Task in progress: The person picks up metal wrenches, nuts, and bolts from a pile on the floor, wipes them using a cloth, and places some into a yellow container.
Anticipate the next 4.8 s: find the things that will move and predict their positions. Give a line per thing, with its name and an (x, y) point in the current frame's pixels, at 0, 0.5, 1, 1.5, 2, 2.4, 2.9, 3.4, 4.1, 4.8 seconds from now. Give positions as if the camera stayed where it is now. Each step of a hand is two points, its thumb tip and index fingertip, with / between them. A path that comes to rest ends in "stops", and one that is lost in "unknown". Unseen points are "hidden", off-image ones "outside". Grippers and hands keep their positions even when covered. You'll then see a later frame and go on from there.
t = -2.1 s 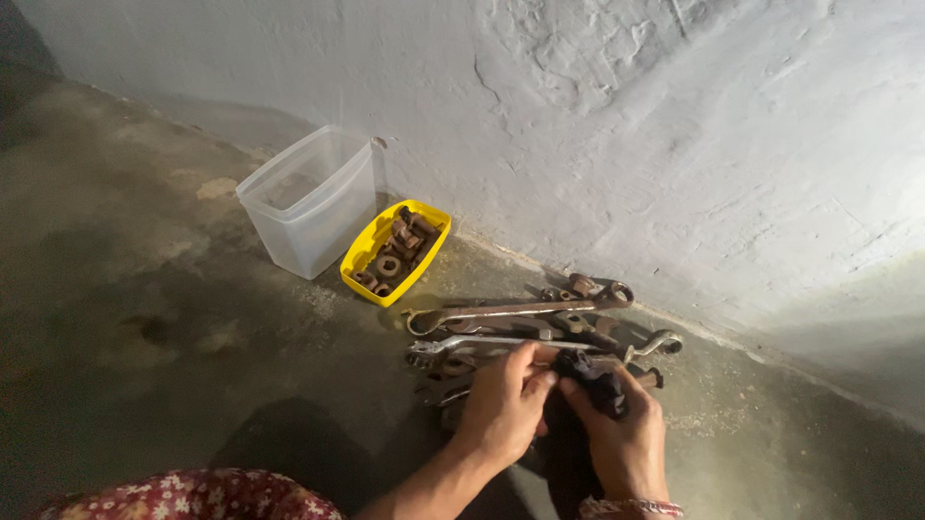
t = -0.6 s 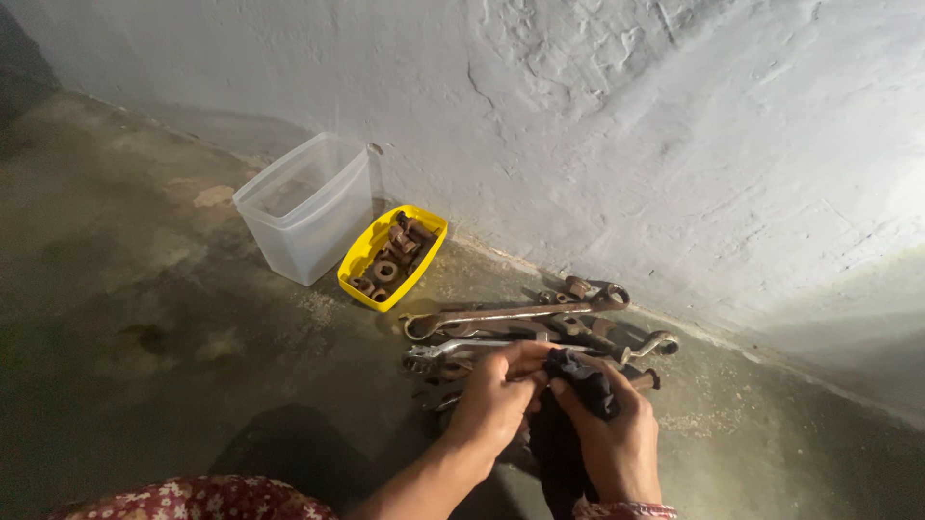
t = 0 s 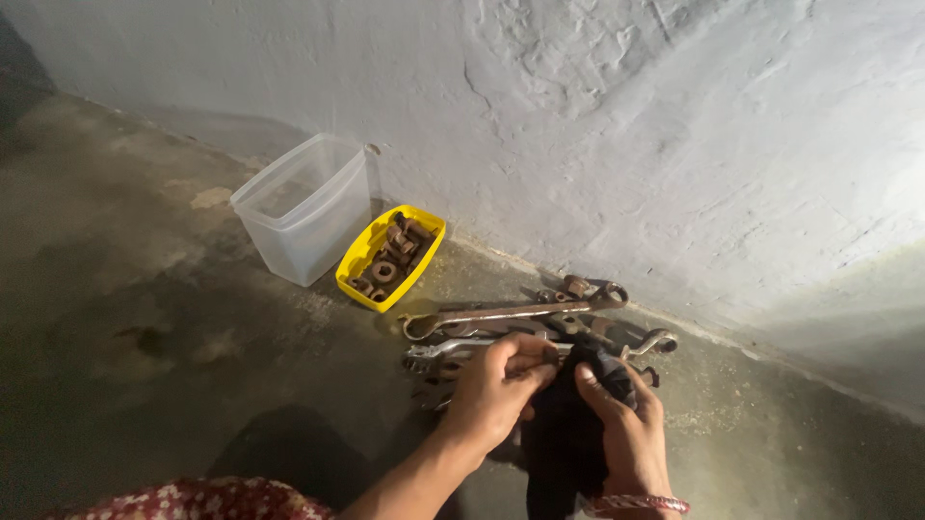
dark cloth: (569, 419) (574, 379) (578, 394) (588, 383) (598, 382) (589, 384) (582, 381) (575, 388) (582, 382) (585, 385)
left hand: (550, 371)/(550, 354) (553, 352)/(562, 343) (549, 360)/(571, 353) (550, 365)/(569, 349) (559, 353)/(561, 344) (555, 341)/(560, 336) (552, 371)/(570, 337) (539, 342)/(556, 363) (556, 348)/(562, 365) (562, 351)/(573, 337)
right hand: (580, 368)/(581, 356) (573, 394)/(578, 344) (561, 389)/(575, 357) (567, 379)/(581, 347) (579, 371)/(594, 341) (571, 378)/(578, 343) (572, 382)/(581, 333) (555, 379)/(571, 351) (564, 378)/(575, 345) (568, 371)/(585, 345)

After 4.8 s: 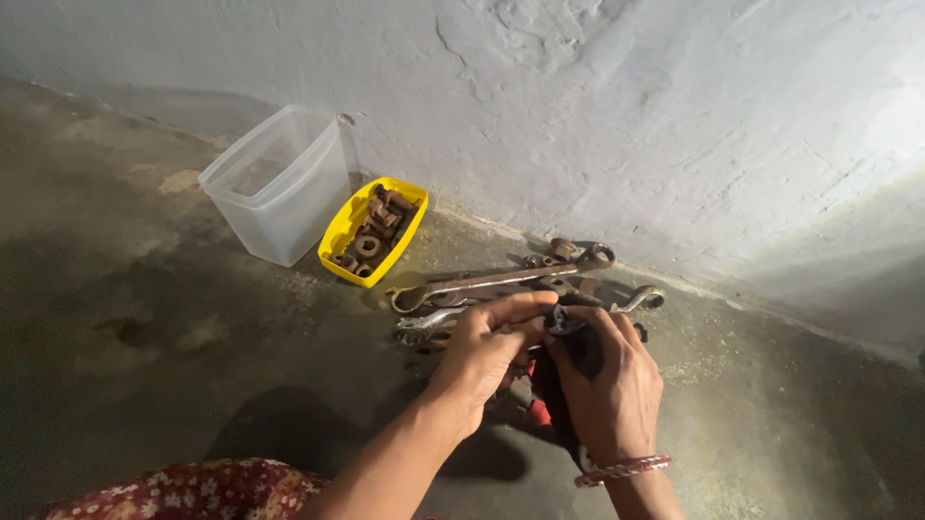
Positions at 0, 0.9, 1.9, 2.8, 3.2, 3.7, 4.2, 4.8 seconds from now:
dark cloth: (569, 350) (565, 360) (580, 382) (569, 392) (563, 392) (503, 330) (460, 323) (459, 299)
small rusty bolt: (538, 328) hidden (550, 315) (558, 323) (550, 325) (464, 295) (431, 279) hidden
left hand: (545, 319)/(556, 304) (557, 328)/(537, 339) (547, 324)/(561, 302) (554, 337)/(571, 303) (544, 337)/(555, 306) (488, 291)/(488, 266) (434, 282)/(429, 268) (383, 258)/(394, 242)
right hand: (552, 337)/(568, 310) (552, 359)/(560, 325) (573, 331)/(580, 315) (580, 326)/(578, 316) (568, 331)/(567, 322) (500, 292)/(515, 266) (469, 312)/(470, 278) (466, 306)/(471, 277)

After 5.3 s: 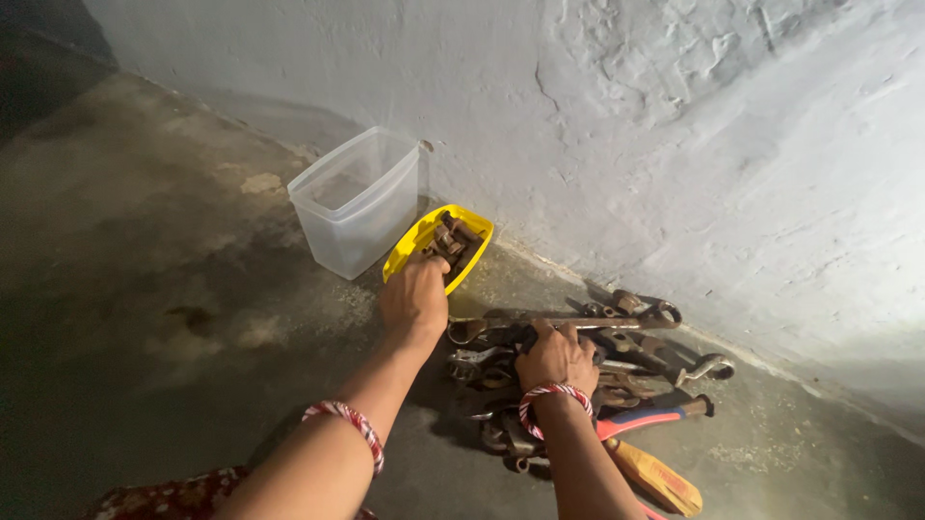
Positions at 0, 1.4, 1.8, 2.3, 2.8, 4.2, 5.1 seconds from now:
dark cloth: (520, 344) (515, 356) (550, 366) (588, 433) (612, 439) (615, 441) (618, 432)
small rusty nut: hidden hidden (511, 322) (568, 372) hidden hidden hidden
left hand: (431, 276)/(442, 264) (497, 294)/(516, 280) (500, 321)/(510, 310) (575, 378)/(578, 369) (578, 397)/(590, 395) (611, 382)/(613, 365) (603, 356)/(602, 364)
right hand: (527, 352)/(533, 321) (536, 349)/(534, 331) (547, 337)/(566, 313) (598, 404)/(612, 375) (607, 425)/(623, 388) (625, 394)/(638, 372) (620, 391)/(642, 360)

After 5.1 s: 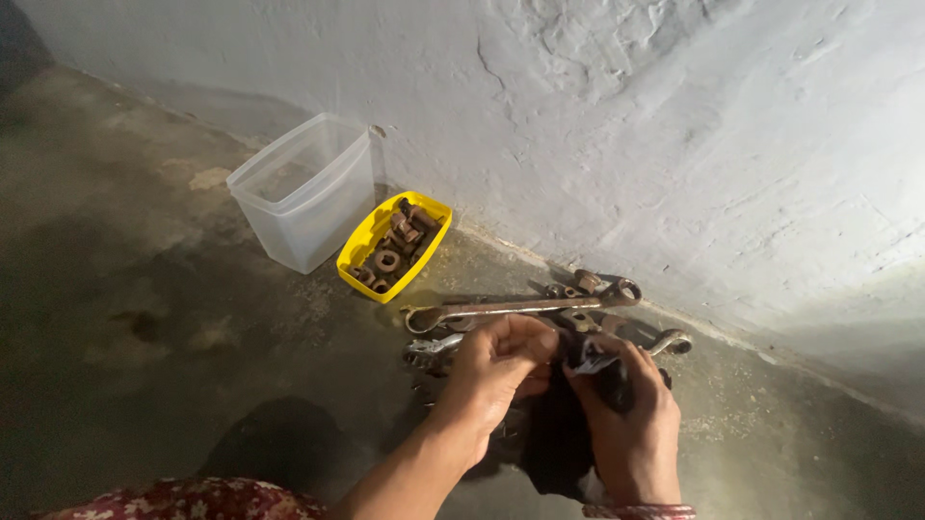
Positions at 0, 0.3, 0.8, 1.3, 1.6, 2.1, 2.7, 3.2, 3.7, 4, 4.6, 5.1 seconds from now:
dark cloth: (567, 412) (569, 412) (569, 414) (566, 422) (572, 422) (576, 413) (592, 396) (588, 386) (591, 398) (591, 397) (582, 405) (603, 387)
small rusty nut: hidden hidden hidden (565, 361) (568, 352) (571, 358) hidden hidden (572, 352) stops
left hand: (551, 337)/(552, 345) (563, 345)/(558, 350) (574, 360)/(576, 347) (561, 379)/(575, 343) (566, 355)/(570, 341) (563, 360)/(568, 351) (570, 358)/(577, 345) (558, 347)/(565, 336) (563, 362)/(579, 338) (564, 356)/(583, 334) (573, 356)/(580, 331) (568, 361)/(586, 339)
right hand: (569, 371)/(589, 339) (565, 374)/(585, 346) (596, 359)/(599, 340) (592, 362)/(583, 358) (601, 355)/(599, 342) (593, 362)/(597, 353) (585, 373)/(594, 348) (579, 372)/(595, 337) (603, 366)/(615, 345) (583, 368)/(597, 343) (593, 367)/(602, 349) (600, 374)/(614, 349)

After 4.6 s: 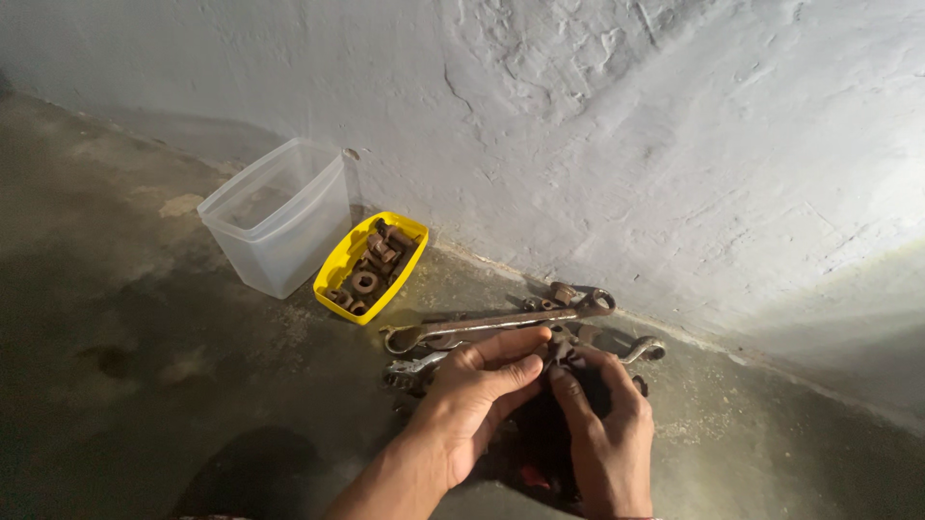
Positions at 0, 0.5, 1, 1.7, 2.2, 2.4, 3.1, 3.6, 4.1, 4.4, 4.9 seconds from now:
dark cloth: (552, 412) (570, 393) (568, 393) (520, 375) (445, 408) (523, 406) (520, 397) (519, 396) (522, 408) (521, 408) (523, 399)
small rusty nut: (545, 355) (542, 358) (540, 360) (491, 336) (426, 331) (410, 333) (367, 282) hidden hidden hidden hidden
short rusty bolt: (541, 305) (541, 305) (541, 305) (541, 305) (541, 305) (541, 305) (541, 305) (541, 305) (523, 299) (513, 296) (498, 290)
left hand: (539, 364)/(547, 340) (536, 370)/(552, 348) (533, 361)/(547, 344) (492, 340)/(500, 310) (435, 333)/(431, 314) (416, 338)/(413, 316) (362, 292)/(361, 268) (395, 292)/(389, 265) (539, 291)/(552, 290) (536, 302)/(540, 305) (500, 301)/(504, 296)
right hand: (560, 374)/(569, 356) (567, 380)/(579, 355) (555, 379)/(568, 349) (523, 349)/(538, 327) (436, 350)/(444, 326) (434, 354)/(444, 326) (435, 353)/(448, 328) (435, 351)/(450, 326) (432, 394)/(452, 371) (435, 407)/(451, 385) (441, 347)/(457, 328)

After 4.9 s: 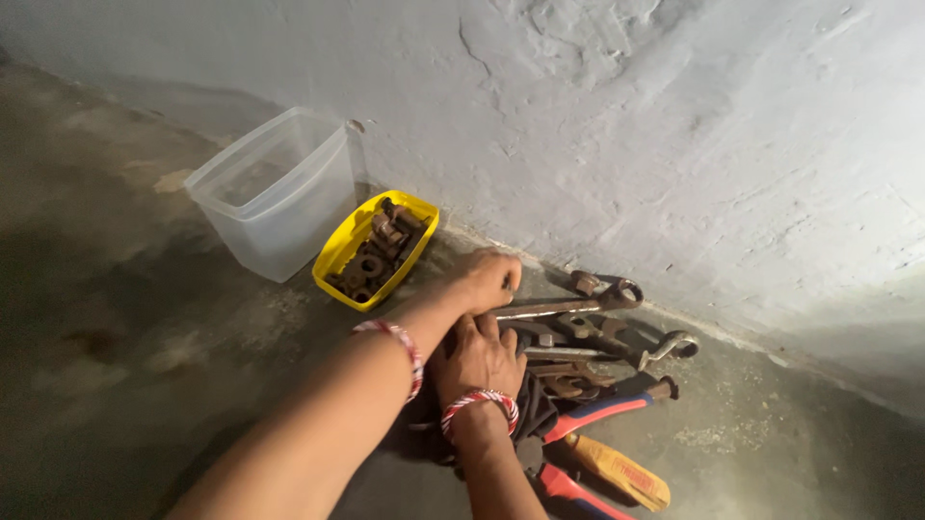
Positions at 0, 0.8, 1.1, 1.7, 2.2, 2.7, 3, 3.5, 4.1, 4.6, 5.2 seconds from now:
dark cloth: (532, 404) (553, 445) (588, 463) (575, 436) (590, 453) (577, 472) (574, 469) (585, 469) (594, 468) (597, 458) (588, 492)
short rusty bolt: (507, 280) (510, 350) (511, 393) (546, 406) (553, 403) (550, 404) (543, 403) (558, 400) (586, 410) (573, 399) (583, 410)
left hand: (508, 292)/(513, 286) (472, 398)/(476, 369) (491, 401)/(499, 375) (539, 414)/(550, 394) (543, 402)/(552, 393) (532, 398)/(542, 392) (538, 390)/(542, 397) (554, 403)/(554, 397) (582, 431)/(580, 404) (569, 410)/(569, 386) (578, 421)/(586, 389)
right hand: (441, 345)/(460, 323) (564, 401)/(578, 379) (615, 431)/(627, 406) (571, 422)/(583, 398) (571, 428)/(581, 389) (585, 419)/(592, 403) (560, 433)/(571, 381) (583, 433)/(596, 408) (597, 412)/(602, 398) (593, 425)/(600, 396) (597, 423)/(603, 407)

